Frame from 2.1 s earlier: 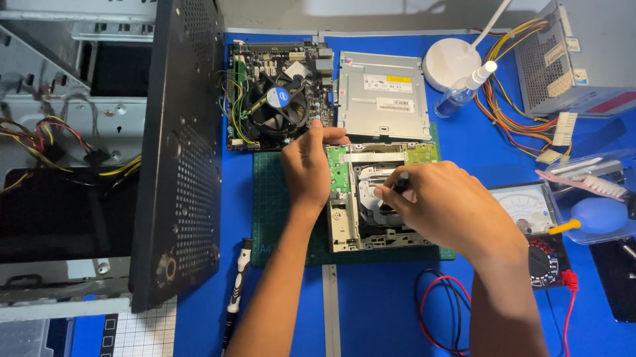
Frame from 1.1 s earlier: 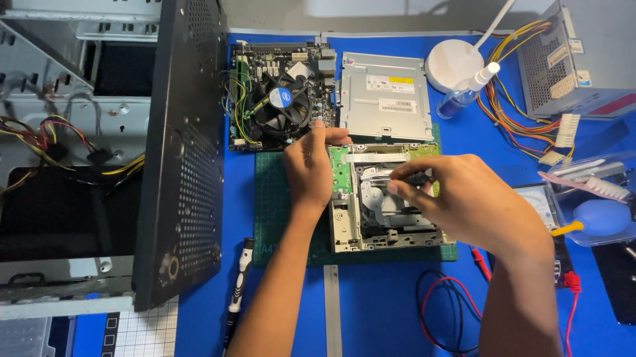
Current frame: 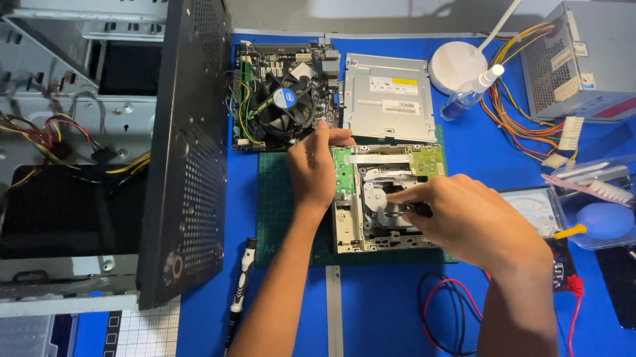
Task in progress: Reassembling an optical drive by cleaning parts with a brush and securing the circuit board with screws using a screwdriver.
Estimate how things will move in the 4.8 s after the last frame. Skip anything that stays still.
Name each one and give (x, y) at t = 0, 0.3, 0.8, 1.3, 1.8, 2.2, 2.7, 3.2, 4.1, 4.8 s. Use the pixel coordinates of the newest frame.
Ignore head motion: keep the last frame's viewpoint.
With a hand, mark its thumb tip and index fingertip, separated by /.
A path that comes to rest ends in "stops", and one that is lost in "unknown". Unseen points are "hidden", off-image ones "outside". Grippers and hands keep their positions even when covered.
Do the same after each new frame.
small black cleaning brush: (410, 207) (411, 205) (410, 189) (404, 188) (406, 185) (411, 183) (410, 186) (409, 184) (410, 184) (414, 187)
right hand: (413, 211)/(383, 203) (406, 209)/(385, 202) (397, 196)/(388, 186) (379, 187)/(410, 211) (381, 178)/(436, 198) (400, 158)/(418, 207) (398, 168)/(445, 215) (395, 165)/(424, 212) (395, 169)/(450, 195) (395, 178)/(451, 191)

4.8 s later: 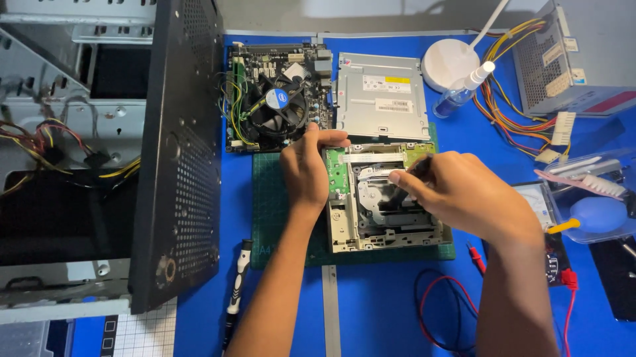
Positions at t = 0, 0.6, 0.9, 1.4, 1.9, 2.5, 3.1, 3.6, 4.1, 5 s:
small black cleaning brush: (408, 184) (409, 185) (407, 182) (397, 195) (396, 183) (400, 187) (392, 207) (390, 198) (394, 208) (381, 195)
right hand: (390, 176)/(445, 188) (392, 174)/(444, 196) (393, 167)/(448, 190) (383, 181)/(428, 209) (381, 183)/(390, 192) (380, 185)/(389, 196) (369, 218)/(374, 226) (365, 208)/(370, 211) (384, 219)/(369, 213) (362, 206)/(361, 208)

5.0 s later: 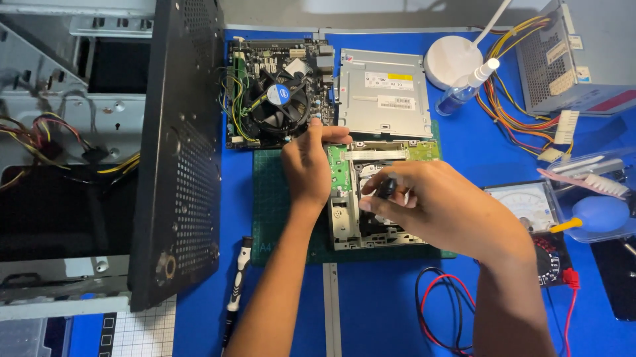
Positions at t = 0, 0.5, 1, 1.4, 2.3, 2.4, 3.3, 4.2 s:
small black cleaning brush: (383, 192) (382, 188) (393, 196) (389, 198) (400, 202) (416, 199) (409, 205) (425, 199)
right hand: (363, 204)/(362, 206) (362, 197)/(376, 205) (372, 200)/(387, 217) (374, 202)/(381, 216) (383, 212)/(388, 220) (395, 206)/(402, 219) (395, 214)/(411, 228) (406, 205)/(411, 217)

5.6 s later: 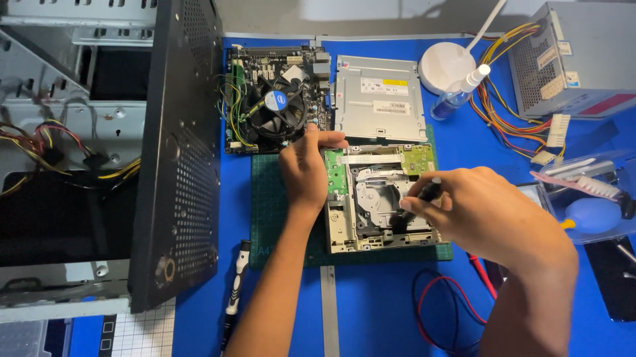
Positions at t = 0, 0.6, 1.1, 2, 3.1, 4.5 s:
small black cleaning brush: (420, 201) (426, 205) (421, 208) (403, 202) (430, 198) (439, 198)
right hand: (403, 203)/(408, 214) (407, 208)/(413, 224) (403, 209)/(407, 222) (387, 203)/(392, 214) (407, 204)/(414, 219) (417, 202)/(427, 214)

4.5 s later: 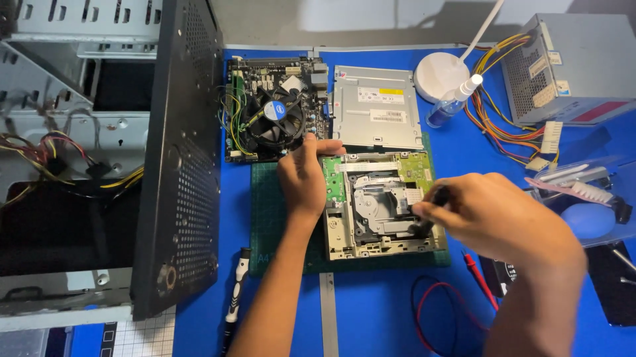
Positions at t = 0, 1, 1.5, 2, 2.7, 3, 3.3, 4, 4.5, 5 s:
small black cleaning brush: (434, 205) (429, 209) (413, 208) (421, 207) (430, 203) (420, 210) (410, 219) (365, 203) (360, 217) (357, 218)
right hand: (412, 209)/(423, 220) (407, 211)/(409, 221) (394, 213)/(401, 229) (400, 208)/(407, 220) (409, 204)/(414, 219) (400, 215)/(405, 228) (388, 225)/(399, 244) (343, 214)/(347, 217) (341, 230)/(344, 232) (339, 231)/(337, 229)

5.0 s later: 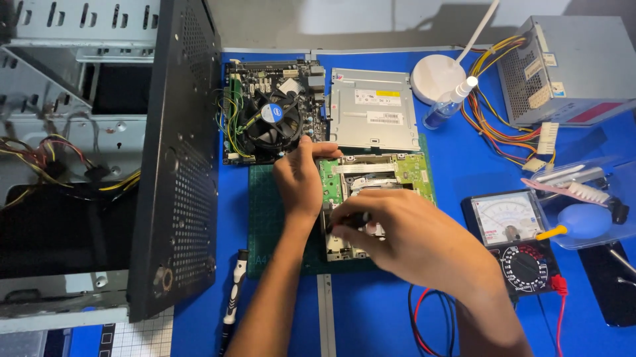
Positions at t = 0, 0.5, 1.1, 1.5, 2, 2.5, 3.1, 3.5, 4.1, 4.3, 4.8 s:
right hand: (335, 234)/(333, 231) (334, 222)/(335, 219) (330, 227)/(330, 223) (329, 225)/(338, 226) (330, 228)/(347, 233) (328, 218)/(338, 218) (337, 217)/(342, 217) (330, 229)/(331, 229) (327, 233)/(335, 232) (331, 227)/(339, 230) (338, 236)/(345, 246)

